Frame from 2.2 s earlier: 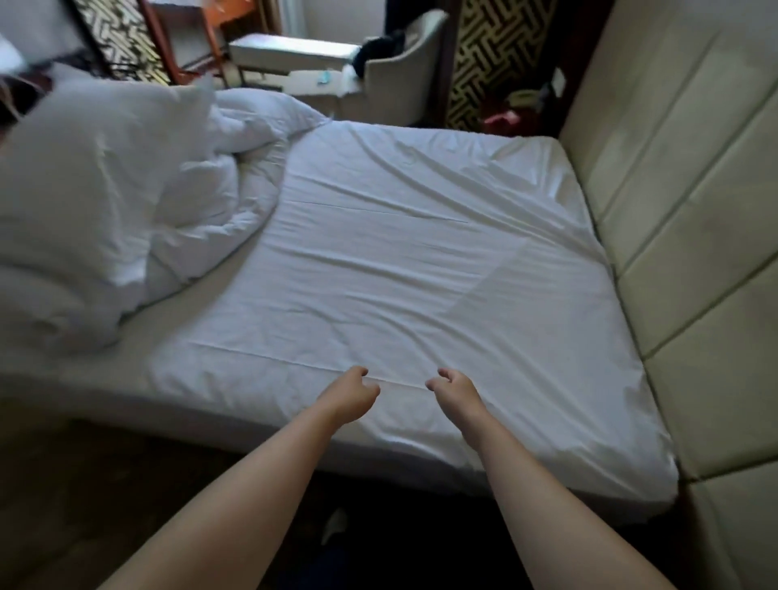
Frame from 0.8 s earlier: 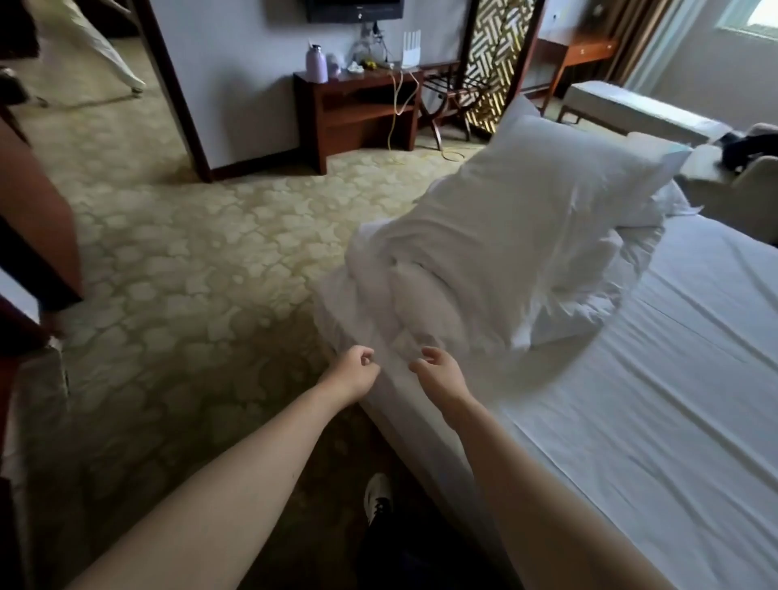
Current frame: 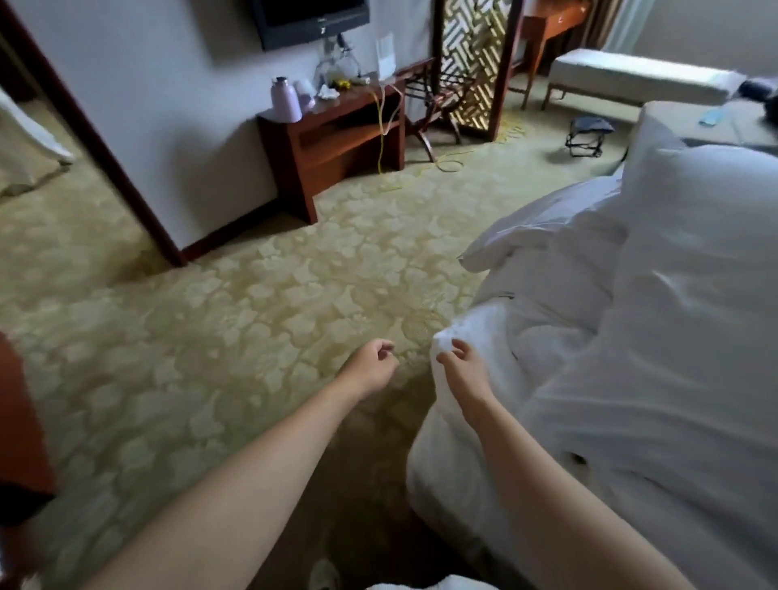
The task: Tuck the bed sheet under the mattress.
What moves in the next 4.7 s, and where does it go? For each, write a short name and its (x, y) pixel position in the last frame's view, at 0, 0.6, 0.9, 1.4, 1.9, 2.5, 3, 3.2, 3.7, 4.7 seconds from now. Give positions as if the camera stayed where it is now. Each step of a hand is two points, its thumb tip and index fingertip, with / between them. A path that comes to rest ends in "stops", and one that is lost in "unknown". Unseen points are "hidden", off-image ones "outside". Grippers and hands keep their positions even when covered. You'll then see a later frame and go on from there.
left hand: (395, 357)/(394, 344) (386, 155)/(392, 153) (415, 111)/(421, 112) (494, 76)/(502, 78) (575, 52)/(581, 55) (670, 53)/(676, 57) outside outside outside outside
right hand: (445, 355)/(453, 340) (416, 160)/(434, 158) (441, 121)/(458, 122) (510, 83)/(525, 86) (591, 62)/(599, 67) (679, 59)/(690, 66) outside outside outside outside

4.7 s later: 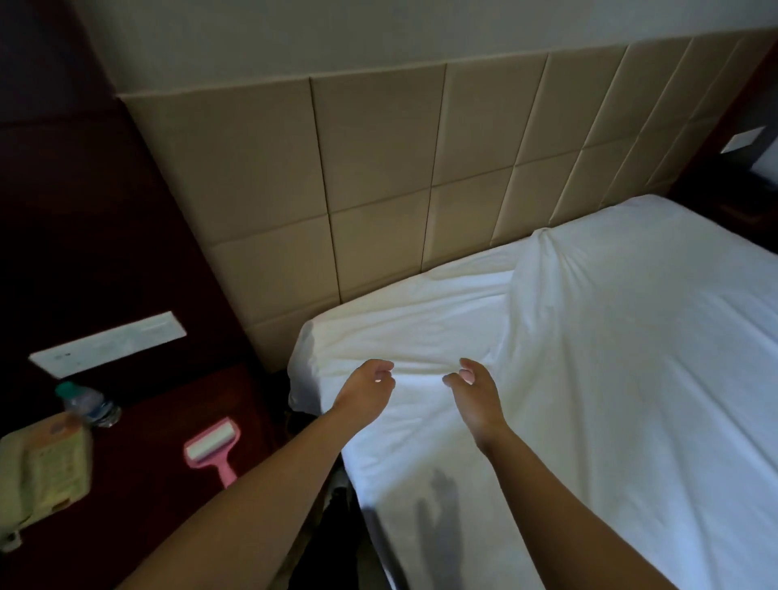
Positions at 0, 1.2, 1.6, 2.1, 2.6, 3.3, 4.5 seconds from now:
left hand: (387, 372)/(392, 362) (427, 274)/(429, 270) (444, 284)/(439, 270) (455, 285)/(453, 284) (405, 251)/(404, 254) (382, 286)/(382, 278) (312, 298)/(314, 290)
right hand: (449, 376)/(459, 357) (444, 276)/(455, 281) (461, 269)/(460, 286) (464, 266)/(464, 265) (435, 259)/(436, 258) (396, 290)/(397, 285) (344, 311)/(344, 301)

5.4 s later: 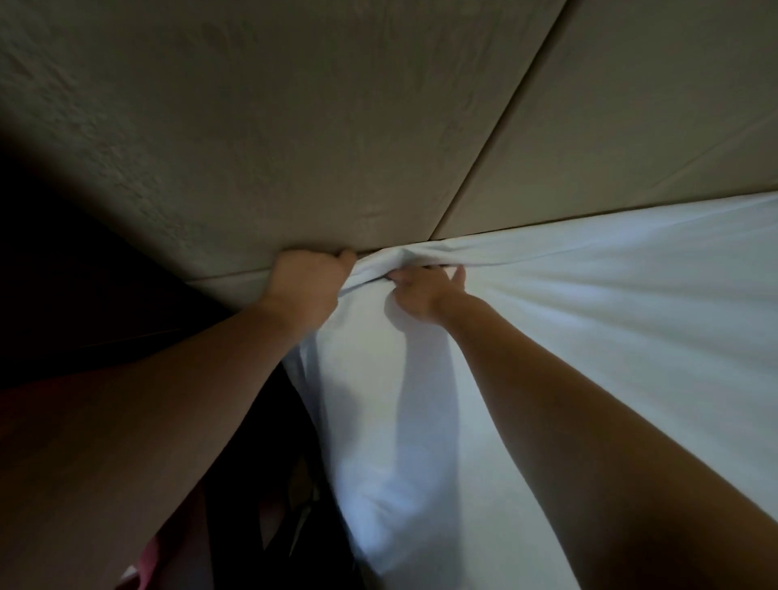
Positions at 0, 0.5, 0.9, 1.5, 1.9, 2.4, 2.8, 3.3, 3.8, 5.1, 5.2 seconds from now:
left hand: (331, 282)/(342, 258) (416, 292)/(407, 266) (473, 274)/(447, 263) (488, 242)/(478, 255) (539, 243)/(534, 239) (647, 241)/(638, 217) (687, 226)/(661, 216) (695, 213)/(650, 226) outside/(765, 208) outside outside/(774, 208)
right hand: (401, 282)/(384, 274) (438, 270)/(414, 272) (514, 247)/(506, 254) (502, 238)/(504, 237) (574, 237)/(562, 240) (670, 241)/(689, 222) (720, 233)/(729, 215) (712, 239)/(762, 222) (725, 275)/outside (726, 255)/outside (726, 253)/outside

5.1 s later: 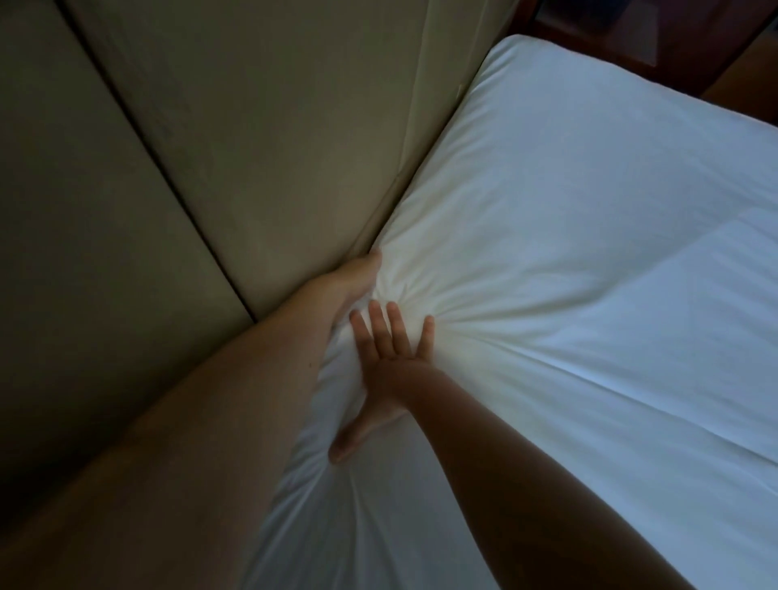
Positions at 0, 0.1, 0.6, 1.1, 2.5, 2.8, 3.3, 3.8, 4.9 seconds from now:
left hand: (380, 246)/(376, 272) (378, 239)/(369, 269) (336, 334)/(340, 324) (221, 533)/(225, 483) unknown
right hand: (341, 444)/(356, 311) (342, 434)/(357, 310) (331, 457)/(352, 309) outside/(217, 529) unknown

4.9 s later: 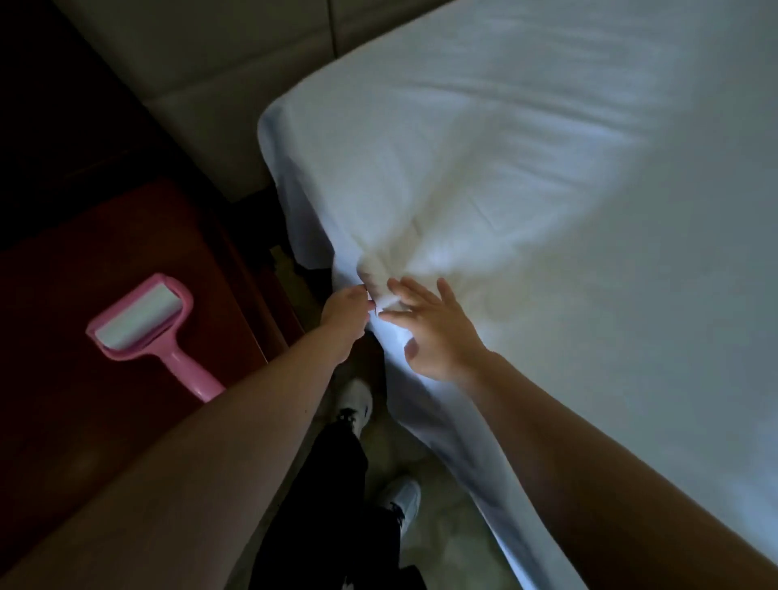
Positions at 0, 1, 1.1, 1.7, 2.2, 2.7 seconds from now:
left hand: (365, 294)/(372, 293) outside outside outside outside outside
right hand: (408, 341)/(377, 305) outside outside outside outside outside

